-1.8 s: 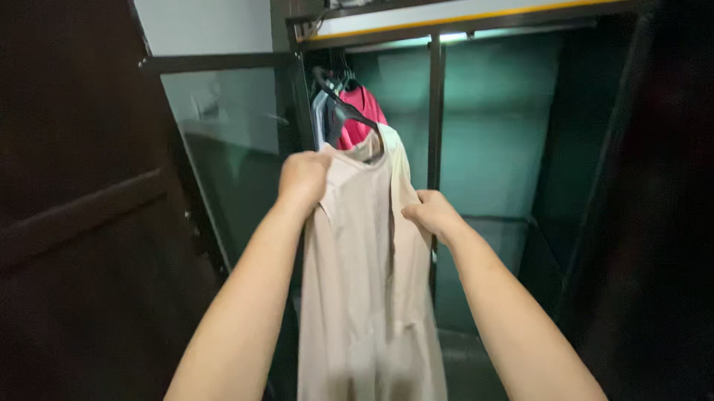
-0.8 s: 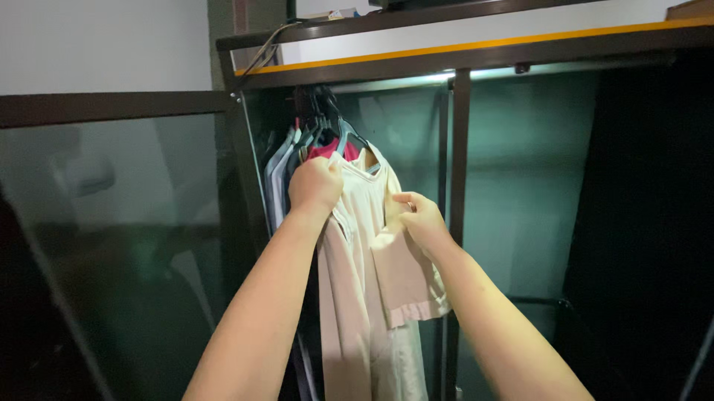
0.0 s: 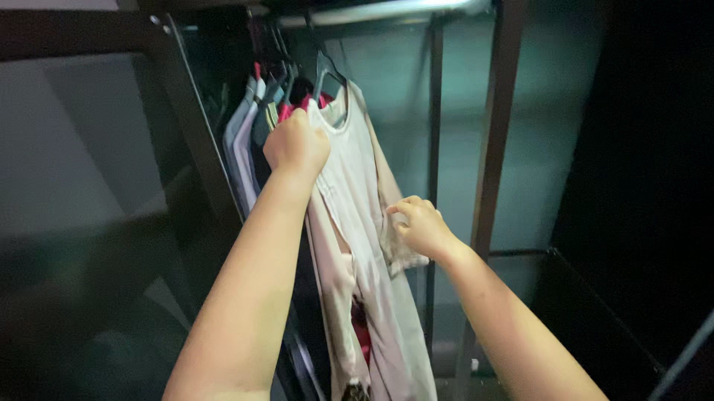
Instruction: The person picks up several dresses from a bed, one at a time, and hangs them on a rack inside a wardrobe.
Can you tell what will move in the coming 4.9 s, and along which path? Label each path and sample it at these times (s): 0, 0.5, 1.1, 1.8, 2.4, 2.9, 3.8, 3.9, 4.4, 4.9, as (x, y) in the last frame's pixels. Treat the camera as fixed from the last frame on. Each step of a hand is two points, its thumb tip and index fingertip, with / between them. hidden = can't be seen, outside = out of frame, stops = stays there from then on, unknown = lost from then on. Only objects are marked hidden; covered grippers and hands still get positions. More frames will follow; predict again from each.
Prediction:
beige dress on hanger: (363, 251) (390, 277) (373, 276) (408, 276) (417, 284) (417, 295) (416, 296) (411, 298) (379, 292) (380, 263)
red satin dress: (292, 111) (292, 111) (292, 111) (340, 241) (339, 239) (344, 255) (329, 292) (331, 294) (321, 273) (337, 289)
left hand: (316, 125)/(306, 128) (379, 228)/(372, 218) (363, 272)/(358, 269) (362, 324)/(364, 322) (349, 316)/(361, 328) (365, 330)/(373, 335) outside (341, 396)/(325, 398) (344, 310)/(312, 316) (358, 139)/(330, 91)
right hand: (400, 226)/(390, 212) (401, 304)/(413, 255) (382, 322)/(394, 291) (427, 310)/(435, 296) (440, 334)/(443, 318) (423, 347)/(432, 338) (444, 362)/(454, 354) (431, 370)/(436, 353) (391, 298)/(405, 268) (384, 146)/(393, 130)

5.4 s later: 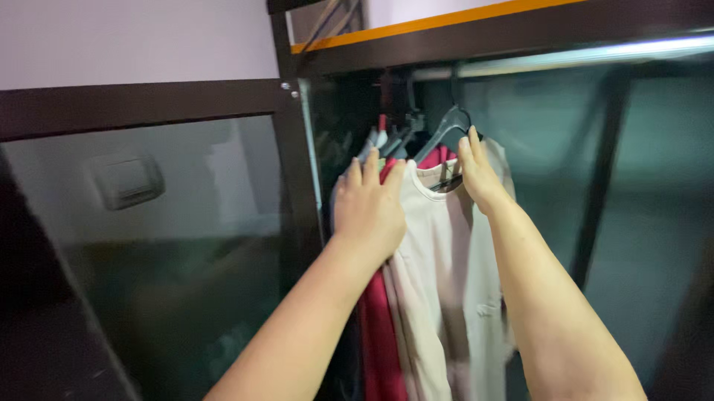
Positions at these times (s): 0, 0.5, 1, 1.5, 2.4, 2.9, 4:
beige dress on hanger: (452, 301) (434, 287) (451, 327) outside outside outside hidden
red satin dress: (379, 323) (380, 316) (370, 358) (370, 358) (370, 358) (370, 358) hidden
left hand: (393, 198)/(400, 158) (397, 198)/(394, 160) (403, 211)/(384, 159) (307, 225)/(237, 107) unknown
right hand: (464, 143)/(473, 130) (417, 147)/(430, 127) (427, 184)/(450, 142) (403, 224)/(445, 120) unknown

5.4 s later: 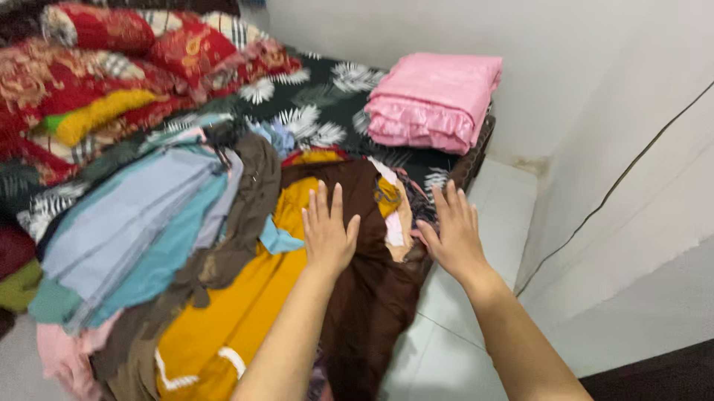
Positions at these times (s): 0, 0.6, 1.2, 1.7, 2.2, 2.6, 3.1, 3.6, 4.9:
brown long-sleeved dress on blue hanger: (368, 284) (368, 284) (368, 284) (346, 265) (360, 262) (364, 237) (412, 228) (501, 256) outside
left hand: (358, 218)/(336, 184) (377, 216)/(356, 191) (374, 234)/(361, 213) (368, 252)/(358, 238) (337, 222)/(329, 217) (319, 192)/(309, 195) (321, 143)/(305, 139) (361, 99)/(343, 87) outside
right hand: (419, 226)/(438, 186) (421, 208)/(424, 175) (401, 208)/(399, 183) (390, 210)/(386, 190) (378, 192)/(372, 171) (375, 151)/(372, 125) (427, 102)/(406, 116) (515, 99)/(491, 113) outside

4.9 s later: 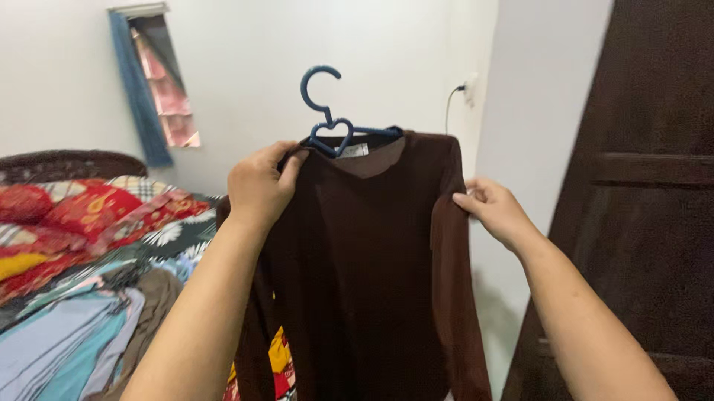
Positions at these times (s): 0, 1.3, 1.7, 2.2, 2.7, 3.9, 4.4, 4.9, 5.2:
brown long-sleeved dress on blue hanger: (363, 301) (415, 377) (489, 393) (515, 380) (523, 387) (512, 391) (525, 400) (518, 388) (519, 395)
left hand: (301, 153)/(295, 145) (423, 176)/(419, 168) (425, 155)/(420, 169) (420, 148)/(425, 163) (429, 148)/(443, 156) (392, 154)/(397, 161) (500, 171)/(489, 166) (464, 167)/(458, 161) (487, 160)/(480, 155)
right hand: (455, 196)/(456, 192) (574, 213)/(608, 187) (690, 195)/(697, 189) outside (703, 190)/(704, 188) (712, 195)/(711, 201) (697, 212)/(708, 206) outside outside

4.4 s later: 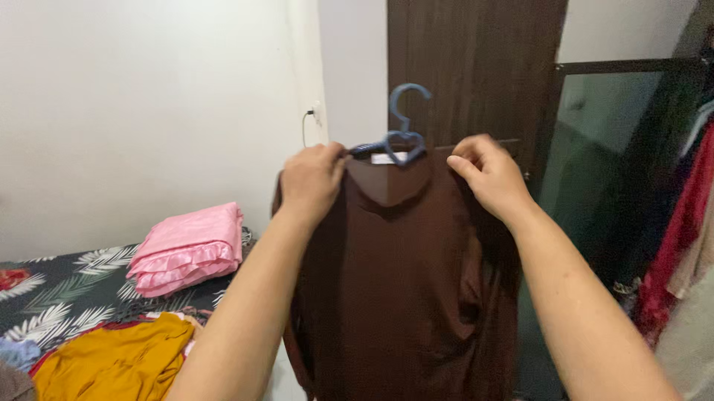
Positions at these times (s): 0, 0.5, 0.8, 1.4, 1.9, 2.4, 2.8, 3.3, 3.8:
brown long-sleeved dress on blue hanger: (396, 301) (391, 298) (390, 296) (436, 285) (523, 291) (620, 340) (652, 335) outside outside
left hand: (348, 157)/(339, 155) (322, 158)/(316, 154) (337, 149)/(331, 147) (336, 146)/(341, 159) (435, 140)/(417, 142) (561, 147)/(542, 148) (589, 147)/(573, 153) (643, 152)/(624, 153) (693, 154)/(669, 156)
right hand: (454, 162)/(459, 158) (522, 168)/(518, 173) (471, 170)/(482, 150) (542, 138)/(550, 140) (705, 141)/outside outside outside outside outside

